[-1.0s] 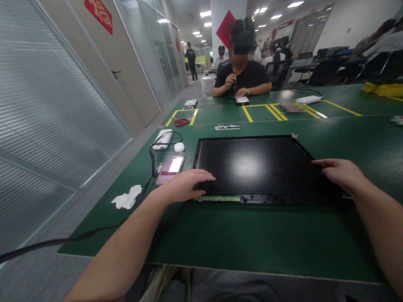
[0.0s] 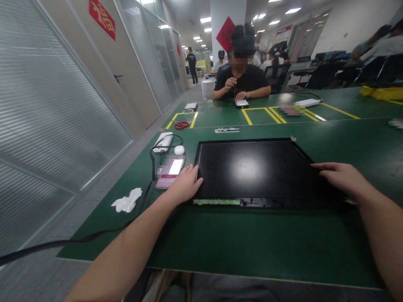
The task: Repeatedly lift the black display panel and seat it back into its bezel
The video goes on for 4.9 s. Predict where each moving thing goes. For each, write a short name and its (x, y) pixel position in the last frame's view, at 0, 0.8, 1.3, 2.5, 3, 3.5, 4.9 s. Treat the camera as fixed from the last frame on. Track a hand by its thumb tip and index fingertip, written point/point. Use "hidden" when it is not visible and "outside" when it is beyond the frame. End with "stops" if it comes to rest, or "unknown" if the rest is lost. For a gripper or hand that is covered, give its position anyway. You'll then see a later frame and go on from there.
black display panel: (253, 169) (252, 165) (252, 165) (252, 165) (252, 164) (252, 162) (276, 160)
left hand: (200, 179)/(200, 167) (195, 172)/(196, 158) (197, 168)/(194, 161) (202, 165)/(201, 166) (205, 171)/(200, 166) unknown
right hand: (320, 173)/(312, 168) (319, 173)/(312, 169) (317, 173)/(311, 169) (316, 173)/(311, 169) (314, 173)/(308, 167) (312, 170)/(307, 162) (350, 159)/(336, 155)

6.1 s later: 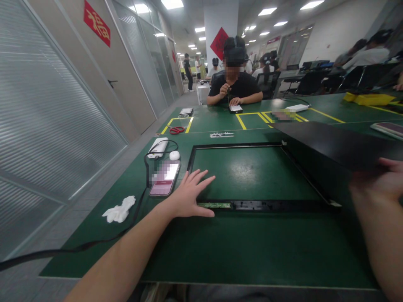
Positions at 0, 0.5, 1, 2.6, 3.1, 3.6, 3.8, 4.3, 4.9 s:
black display panel: hidden (341, 150) hidden (321, 144) (283, 157) (252, 163) (246, 161) (245, 163) (246, 166)
left hand: (213, 217)/(215, 177) (214, 214)/(213, 177) (215, 214)/(213, 180) (208, 186)/(209, 173) (186, 161)/(194, 160) (187, 167)/(190, 154) (184, 164)/(184, 152) (190, 166)/(188, 157) (194, 170)/(192, 160)

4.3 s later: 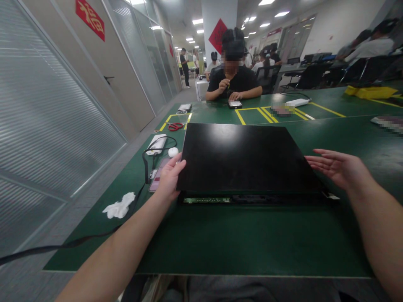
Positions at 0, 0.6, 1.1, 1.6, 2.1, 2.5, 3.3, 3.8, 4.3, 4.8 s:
black display panel: (243, 158) (244, 162) (243, 165) (243, 164) (244, 165) (243, 165) (246, 167) stops
left hand: (188, 162)/(186, 153) (192, 165)/(190, 156) (192, 166)/(191, 158) (193, 167)/(193, 159) (194, 167)/(192, 160) (194, 167)/(191, 161) (196, 176)/(194, 170) (196, 176)/(194, 170) (196, 176)/(194, 164) (209, 198)/(211, 177)
right hand: (320, 160)/(314, 151) (314, 159)/(312, 159) (305, 156)/(304, 161) (301, 165)/(299, 164) (299, 168)/(297, 165) stops

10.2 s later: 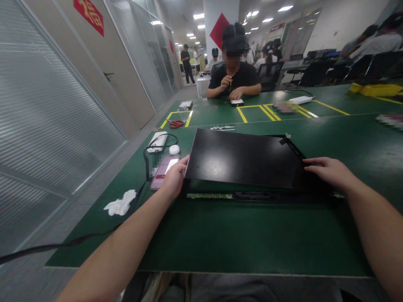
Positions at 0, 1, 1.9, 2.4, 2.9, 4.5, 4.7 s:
black display panel: (244, 159) (247, 154) (260, 149) (276, 153) hidden hidden (345, 145)
left hand: (191, 168)/(198, 156) (197, 166)/(199, 149) (193, 163)/(196, 147) (194, 164)/(201, 154) (198, 173)/(199, 162) (202, 182)/(203, 170) (202, 182)/(204, 170)
right hand: (303, 168)/(301, 163) (305, 162)/(303, 156) (323, 151)/(317, 145) (346, 149)/(341, 145) unknown

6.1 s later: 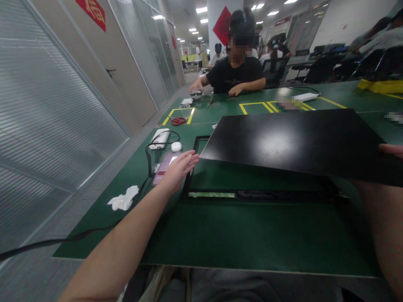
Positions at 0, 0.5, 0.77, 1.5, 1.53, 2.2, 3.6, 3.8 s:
black display panel: (296, 143) (262, 156) (248, 152) (250, 158) stops
left hand: (194, 155)/(196, 153) (192, 160)/(194, 148) (188, 158)/(189, 144) (191, 161)/(191, 149) (191, 161)/(191, 149) (195, 163)/(194, 151) (198, 167)/(195, 159) (199, 166)/(195, 158)
right hand: (371, 144)/(363, 146) (325, 154)/(319, 154) (328, 154)/(321, 148) (322, 155)/(320, 152) (322, 155)/(320, 152) (320, 155)/(319, 154) (314, 161)/(315, 162) (314, 162)/(313, 163)

